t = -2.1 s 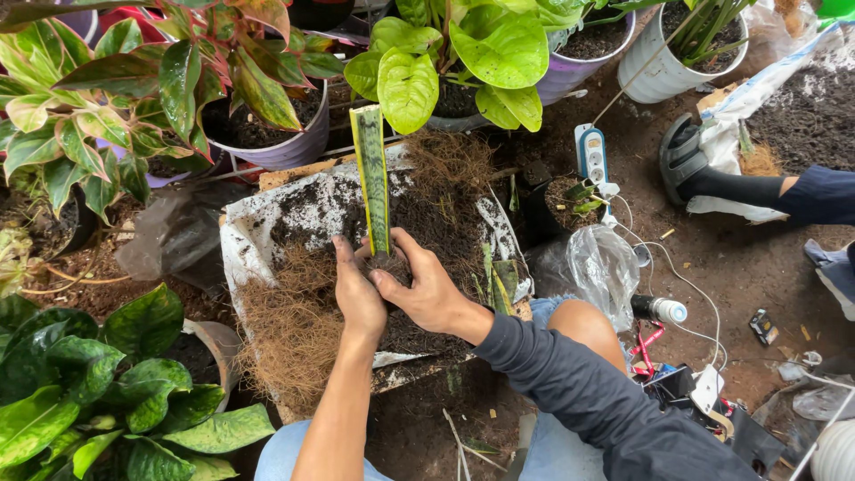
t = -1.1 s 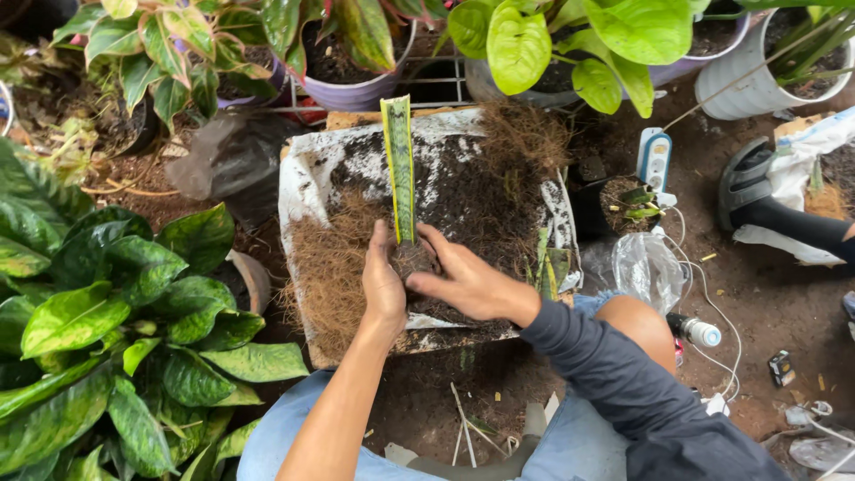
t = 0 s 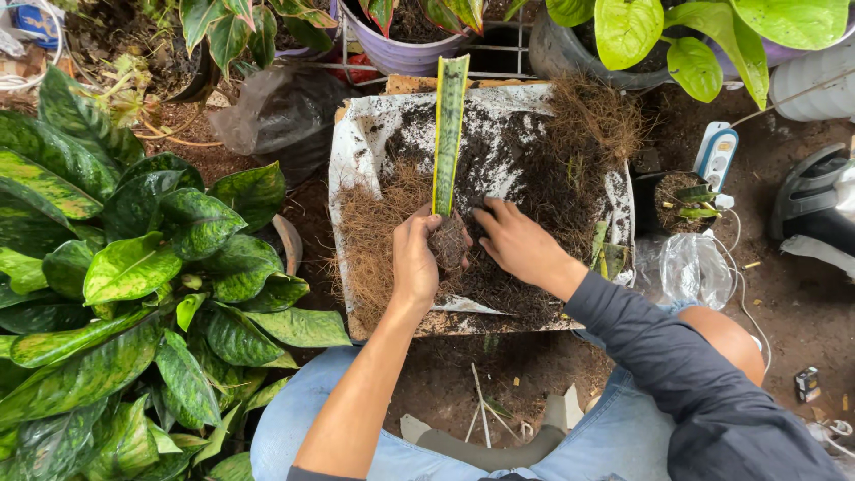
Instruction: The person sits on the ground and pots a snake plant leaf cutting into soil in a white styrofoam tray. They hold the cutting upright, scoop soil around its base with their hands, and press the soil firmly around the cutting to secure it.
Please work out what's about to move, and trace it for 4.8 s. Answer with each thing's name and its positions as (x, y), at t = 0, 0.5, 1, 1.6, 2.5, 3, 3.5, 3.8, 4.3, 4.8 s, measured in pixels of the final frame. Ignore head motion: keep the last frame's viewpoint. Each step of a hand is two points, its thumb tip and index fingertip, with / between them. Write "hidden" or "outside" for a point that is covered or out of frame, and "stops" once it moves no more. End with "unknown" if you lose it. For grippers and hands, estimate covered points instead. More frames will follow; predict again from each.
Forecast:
snake plant leaf cutting with soil ball: (446, 158) (468, 159) (489, 152) (546, 131) (504, 123) (516, 114) (540, 126) (548, 123) (574, 129) (564, 121)
left hand: (431, 213)/(457, 216) (451, 206)/(473, 211) (482, 180)/(513, 194) (511, 171)/(535, 173) (480, 169)/(507, 156) (493, 160)/(522, 174) (507, 168)/(537, 198) (509, 167)/(543, 194) (519, 178)/(547, 189) (528, 168)/(545, 200)
right hand: (487, 241)/(479, 206) (494, 224)/(488, 214) (547, 206)/(546, 190) (581, 208)/(585, 190) (543, 220)/(546, 176) (547, 215)/(554, 171) (540, 207)/(522, 174) (538, 205)/(519, 176) (529, 213)/(522, 181) (564, 193)/(531, 169)

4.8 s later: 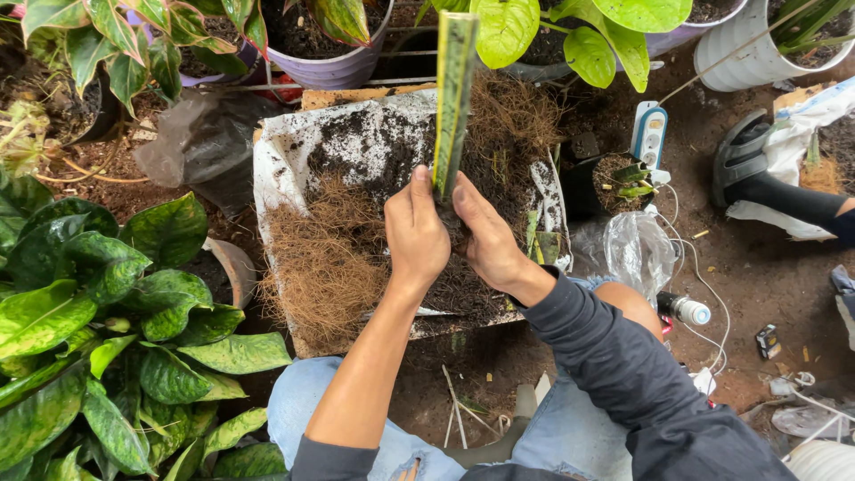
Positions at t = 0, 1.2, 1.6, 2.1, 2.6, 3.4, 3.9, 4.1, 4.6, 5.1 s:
snake plant leaf cutting with soil ball: (450, 120) (424, 123) (425, 126) (432, 124) (499, 142) (532, 128) (543, 121) (552, 142) (461, 140) (279, 147)
left hand: (419, 170)/(448, 199) (385, 172)/(444, 199) (387, 173)/(438, 182) (393, 173)/(445, 175) (436, 201)/(468, 196) (392, 198)/(407, 160) (402, 175)/(448, 163) (404, 177)/(453, 160) (426, 186)/(454, 212) (269, 196)/(312, 199)
right hand: (460, 190)/(433, 170) (425, 216)/(419, 165) (446, 197)/(416, 174) (455, 198)/(438, 165) (455, 198)/(465, 144) (475, 192)/(453, 187) (476, 192)/(459, 184) (477, 206)/(451, 162) (448, 203)/(429, 151) (446, 205)/(443, 165)

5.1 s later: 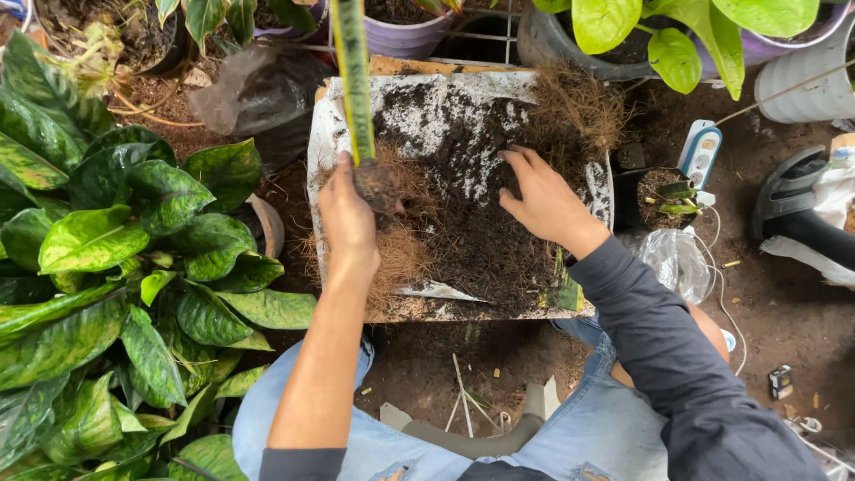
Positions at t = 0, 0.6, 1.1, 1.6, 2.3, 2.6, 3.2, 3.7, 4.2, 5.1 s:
snake plant leaf cutting with soil ball: (357, 104) (324, 123) (362, 120) (444, 124) (513, 99) (494, 100) (510, 107) (497, 110) (487, 113) (502, 119)
left hand: (339, 153)/(379, 163) (321, 181)/(360, 185) (349, 177)/(385, 182) (429, 170)/(464, 175) (505, 156)/(498, 150) (496, 160)/(508, 151) (478, 159)/(483, 159) (476, 160)/(487, 158) (471, 166)/(480, 161) (479, 160)/(503, 171)
right hand: (503, 191)/(507, 151) (470, 176)/(475, 129) (460, 209)/(450, 171) (488, 205)/(480, 189) (550, 178)/(557, 153) (546, 175)/(550, 151) (525, 189)/(527, 162) (515, 184)/(513, 162) (528, 185)/(517, 153) (510, 188)/(513, 171)

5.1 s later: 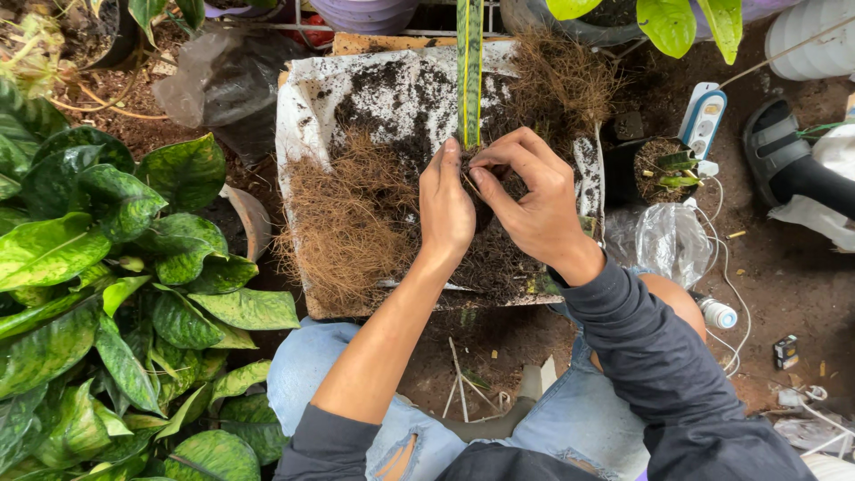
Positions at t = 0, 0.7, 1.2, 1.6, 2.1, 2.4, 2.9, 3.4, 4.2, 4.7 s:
snake plant leaf cutting with soil ball: (470, 96) (437, 95) (429, 88) (449, 89) (438, 77) (425, 69) (423, 90) (352, 107) (362, 93) (326, 94)
left hand: (447, 143)/(476, 152) (422, 142)/(447, 145) (417, 134)/(452, 134) (432, 141)/(449, 139) (428, 125)/(466, 134) (422, 120)/(463, 130) (412, 131)/(452, 135) (356, 142)/(388, 134) (367, 129)/(405, 121) (337, 129)/(374, 115)
right hand: (477, 174)/(478, 155) (455, 176)/(465, 168) (503, 143)/(508, 134) (466, 169)/(469, 156) (503, 139)/(508, 139) (484, 171)/(496, 173) (477, 174)/(485, 194) (426, 211)/(456, 204) (485, 172)/(483, 198) (465, 178)/(465, 179)

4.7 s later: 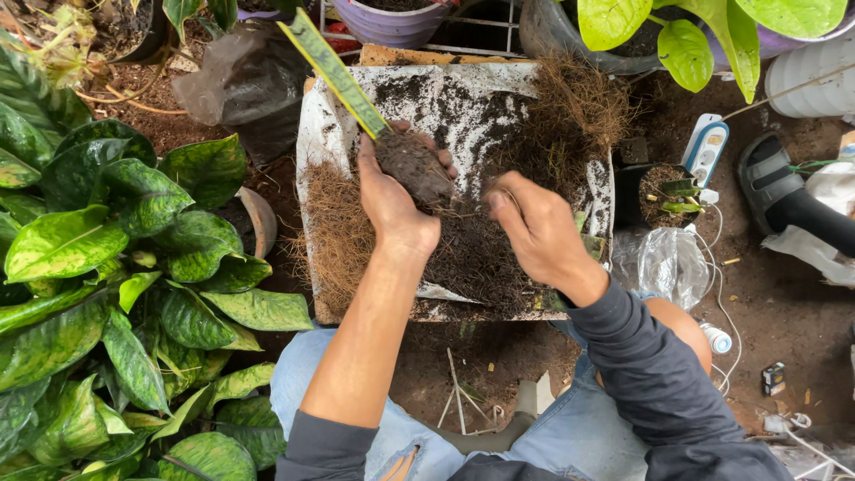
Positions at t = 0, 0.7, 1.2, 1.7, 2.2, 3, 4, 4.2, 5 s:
snake plant leaf cutting with soil ball: (361, 107) (367, 91) (389, 104) (346, 106) (389, 103) (398, 105) (403, 120) (402, 108) (427, 112)
left hand: (368, 141)/(406, 130) (373, 124)/(409, 120) (391, 143)/(429, 142) (350, 136)/(387, 131) (385, 134)/(423, 132) (415, 139)/(408, 137) (439, 159)/(429, 145) (440, 152)/(435, 142) (465, 149)/(447, 130)
right hand: (492, 197)/(491, 198) (472, 224)/(489, 235) (454, 232)/(466, 232) (489, 202)/(504, 227) (472, 204)/(478, 215) (488, 192)/(496, 208) (472, 193)/(484, 203) (484, 184)/(490, 202) (489, 196)/(516, 186)

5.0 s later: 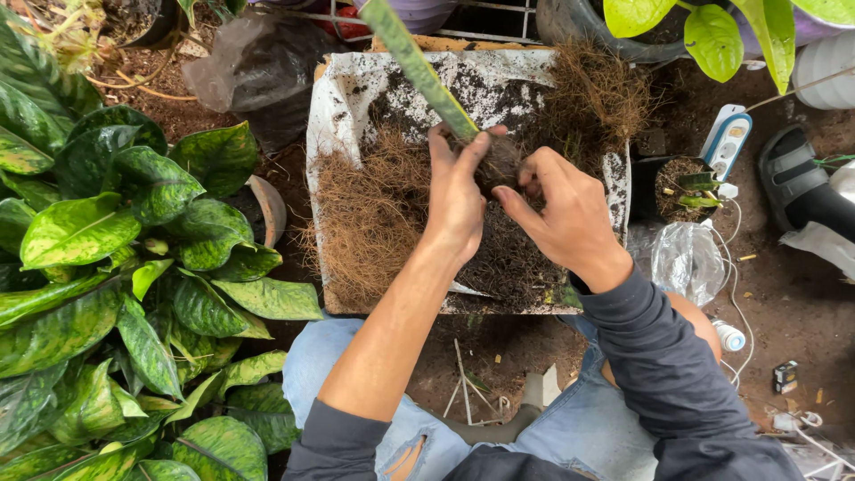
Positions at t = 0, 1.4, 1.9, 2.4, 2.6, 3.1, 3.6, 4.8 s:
snake plant leaf cutting with soil ball: (442, 100) (468, 89) (484, 86) (498, 83) (492, 73) (517, 81) (496, 84) (576, 94)
left hand: (481, 140)/(462, 119) (497, 142)/(479, 124) (505, 150)/(485, 121) (514, 142)/(498, 116) (505, 136)/(499, 118) (507, 149)/(507, 129) (521, 163)/(491, 124) (554, 179)/(551, 131)
right hand: (504, 189)/(532, 178) (513, 185)/(525, 188) (519, 168)/(529, 154) (550, 152)/(555, 153) (567, 148)/(567, 149) (522, 169)/(533, 166) (538, 163)/(544, 162) (586, 178)/(594, 175)

